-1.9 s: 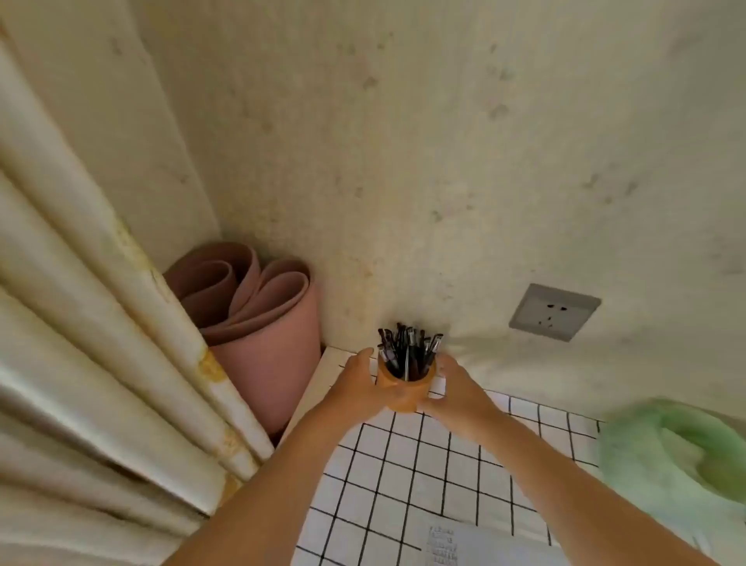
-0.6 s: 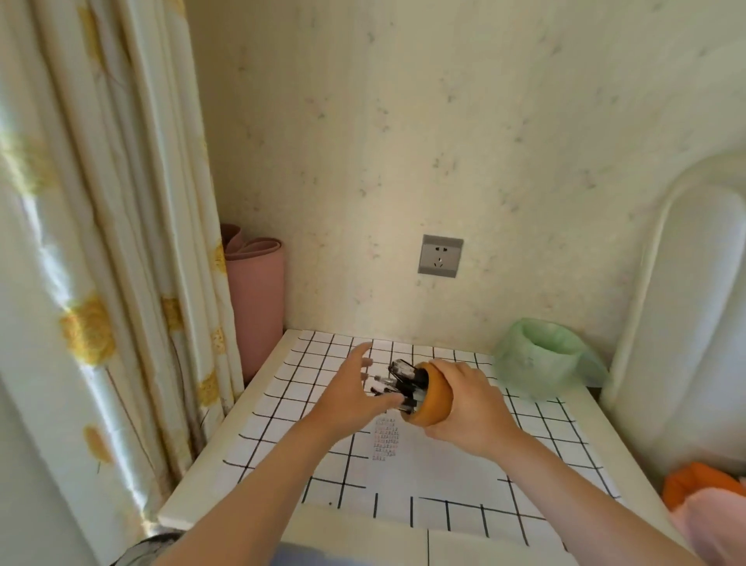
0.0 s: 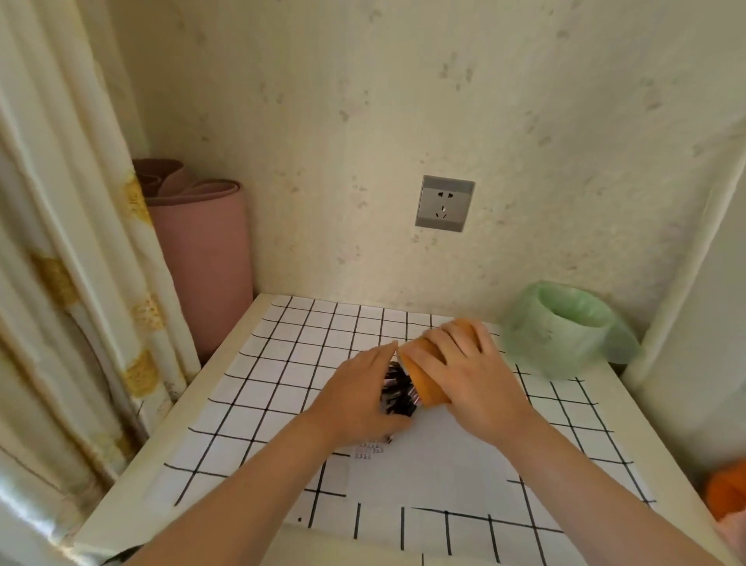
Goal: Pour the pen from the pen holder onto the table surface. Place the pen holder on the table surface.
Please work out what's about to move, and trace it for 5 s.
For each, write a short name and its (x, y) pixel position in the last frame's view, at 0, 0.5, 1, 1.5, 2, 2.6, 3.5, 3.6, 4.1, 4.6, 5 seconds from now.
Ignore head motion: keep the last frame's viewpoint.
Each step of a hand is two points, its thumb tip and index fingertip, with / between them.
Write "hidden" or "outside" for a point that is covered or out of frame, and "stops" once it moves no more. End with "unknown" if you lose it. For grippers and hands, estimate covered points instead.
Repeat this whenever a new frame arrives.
orange pen holder: (427, 371) (496, 369) (519, 357) (517, 356) (504, 344) (390, 313) (352, 305) (352, 299) stops
bunch of gel pens: (397, 391) (422, 394) (437, 403) (394, 407) (426, 417) (397, 410) (397, 410) (397, 410) (397, 410) (407, 406) (409, 408)
red gel pen: hidden hidden hidden (413, 444) (413, 444) (413, 444) (413, 444) (413, 444) (413, 444) (410, 440) (417, 422)
left hand: (415, 417)/(398, 336) (419, 416)/(410, 368) (440, 421)/(440, 374) (467, 370)/(472, 366) (429, 395)/(437, 382) (376, 302)/(369, 278) (350, 298)/(327, 274) (346, 298)/(324, 276) (340, 302)/(326, 283) (416, 431)/(405, 355) (418, 438)/(410, 372)
right hand: (457, 396)/(413, 349) (531, 403)/(479, 356) (553, 388)/(501, 341) (526, 380)/(508, 323) (478, 359)/(520, 304) (370, 324)/(402, 280) (348, 312)/(377, 286) (355, 308)/(376, 285) (372, 319)/(371, 302) (429, 439)/(421, 359) (426, 431)/(405, 391)

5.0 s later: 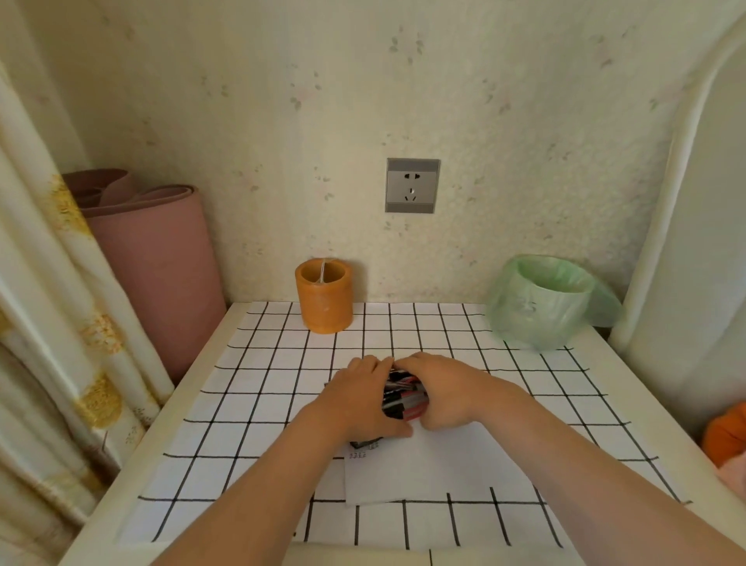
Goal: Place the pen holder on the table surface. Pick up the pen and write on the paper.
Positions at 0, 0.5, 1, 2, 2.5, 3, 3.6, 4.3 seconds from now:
bunch of gel pens: (400, 398) (406, 381) (350, 378) (308, 393) (268, 413) (250, 421) (235, 433) (206, 468)
red gel pen: (410, 412) (412, 392) (358, 388) (325, 410) (309, 424) (307, 422) (308, 423) (334, 386)
left hand: (412, 428)/(397, 361) (409, 395)/(408, 353) (353, 393)/(343, 354) (316, 422)/(297, 358) (303, 429)/(279, 367) (298, 431)/(271, 378) (305, 442)/(303, 401) (311, 409)/(312, 417)
right hand: (420, 419)/(393, 381) (424, 410)/(438, 355) (409, 419)/(387, 390) (367, 370)/(351, 332) (318, 401)/(296, 372) (353, 400)/(344, 386) (321, 417)/(310, 410) (358, 374)/(353, 372)

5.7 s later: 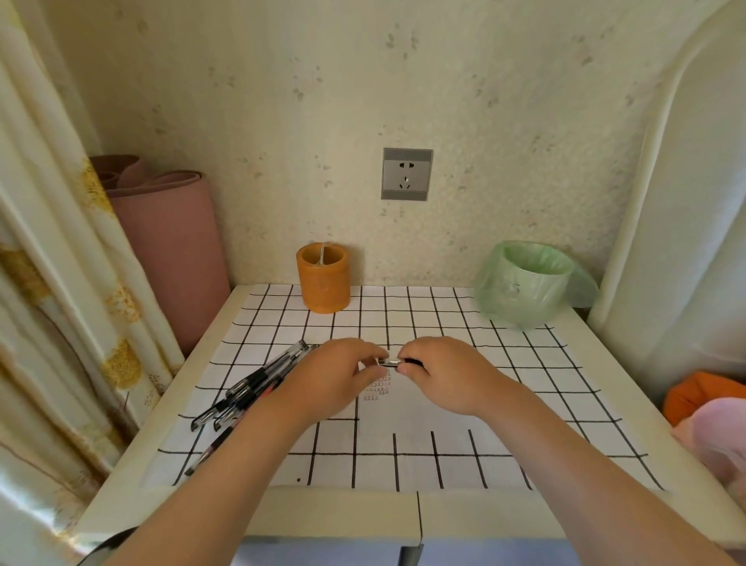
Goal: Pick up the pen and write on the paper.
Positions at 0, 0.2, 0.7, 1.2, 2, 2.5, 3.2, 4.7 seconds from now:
red gel pen: (417, 363) (413, 370) (398, 363) (411, 365) (420, 364) (424, 377) stops
left hand: (385, 367)/(390, 353) (382, 369)/(382, 369) (362, 361)/(365, 363) (348, 395)/(362, 370) (371, 408)/(373, 355) (375, 410)/(379, 360) stops
right hand: (399, 363)/(406, 373) (384, 368)/(390, 375) (373, 364)/(368, 348) (394, 366)/(379, 349) (391, 380)/(388, 379) (389, 391)/(395, 390) (388, 393)/(393, 392) (389, 397)/(395, 395)

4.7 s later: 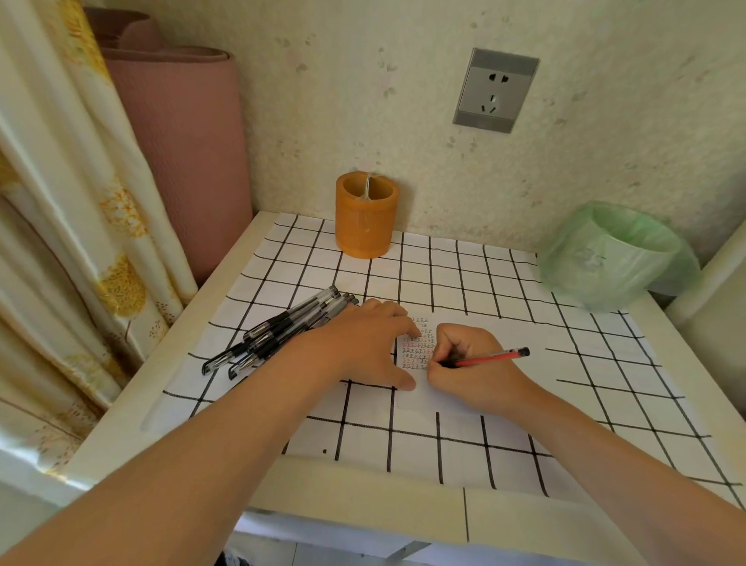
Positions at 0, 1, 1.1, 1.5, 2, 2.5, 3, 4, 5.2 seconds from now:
red gel pen: (479, 359) (481, 342) (478, 335) (455, 330) (454, 341) (464, 353) (432, 295) (517, 283) (517, 283)
left hand: (415, 380)/(423, 324) (389, 367)/(376, 356) (388, 358)/(377, 354) (397, 325)/(400, 336) (424, 347)/(422, 354) (441, 366)/(425, 370) (411, 271)/(406, 256) (413, 321)/(412, 286) (367, 313)/(370, 307)
right hand: (433, 369)/(443, 369) (476, 313)/(455, 299) (461, 319)/(463, 305) (442, 334)/(425, 326) (427, 356)/(422, 341) (411, 373)/(457, 377) (463, 324)/(455, 322) (453, 290)/(443, 278) (392, 310)/(380, 295)

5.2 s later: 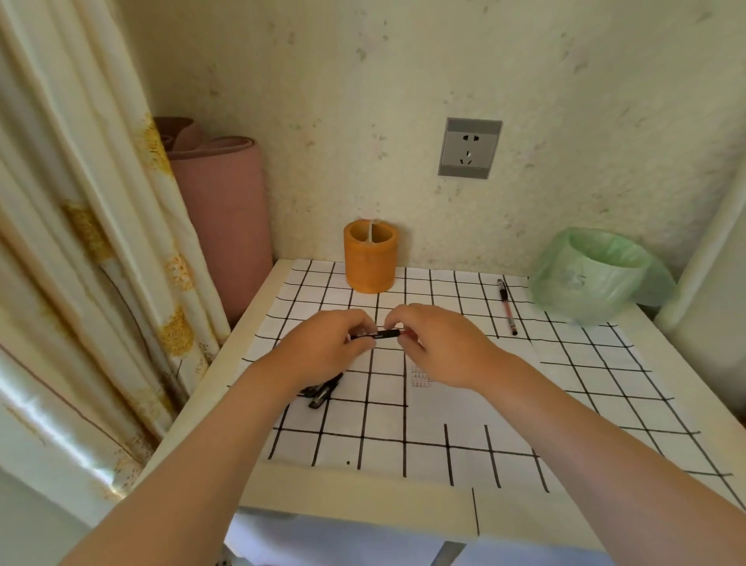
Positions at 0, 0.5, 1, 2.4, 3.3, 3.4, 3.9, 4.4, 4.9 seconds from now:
red gel pen: (399, 333) (453, 340) (455, 342) (471, 354) (474, 371) stops
left hand: (376, 340)/(378, 334) (426, 338)/(433, 338) (427, 338)/(429, 338) (424, 399)/(422, 343) stops
right hand: (396, 335)/(385, 323) (431, 338)/(433, 341) (432, 339)/(434, 344) (440, 378)/(437, 372) (437, 383)/(444, 383) stops

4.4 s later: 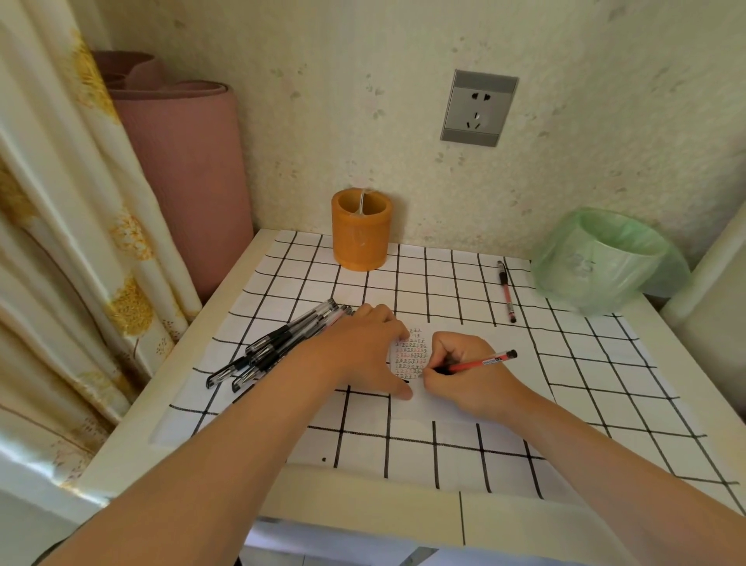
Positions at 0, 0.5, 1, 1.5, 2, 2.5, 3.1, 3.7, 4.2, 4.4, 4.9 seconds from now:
red gel pen: (470, 364) (470, 366) (484, 336) (466, 331) (454, 352) (462, 363) (471, 361) (445, 301) (504, 287) (501, 290) (483, 293)
left hand: (412, 391)/(411, 327) (412, 393)/(411, 328) (401, 382)/(406, 335) (387, 346)/(391, 352) (404, 347)/(404, 359) (440, 375)/(425, 385) (442, 364)/(432, 376) (412, 281)/(404, 266) (456, 393)/(448, 328) (451, 397)/(446, 326) (360, 322)/(363, 314)
right hand: (427, 374)/(437, 375) (428, 378)/(437, 376) (448, 331)/(432, 315) (441, 332)/(441, 300) (426, 358)/(412, 348) (410, 375)/(461, 380) (416, 363)/(460, 379) (461, 326)/(453, 321) (508, 307)/(503, 313) (495, 307)/(499, 312) (388, 316)/(373, 309)

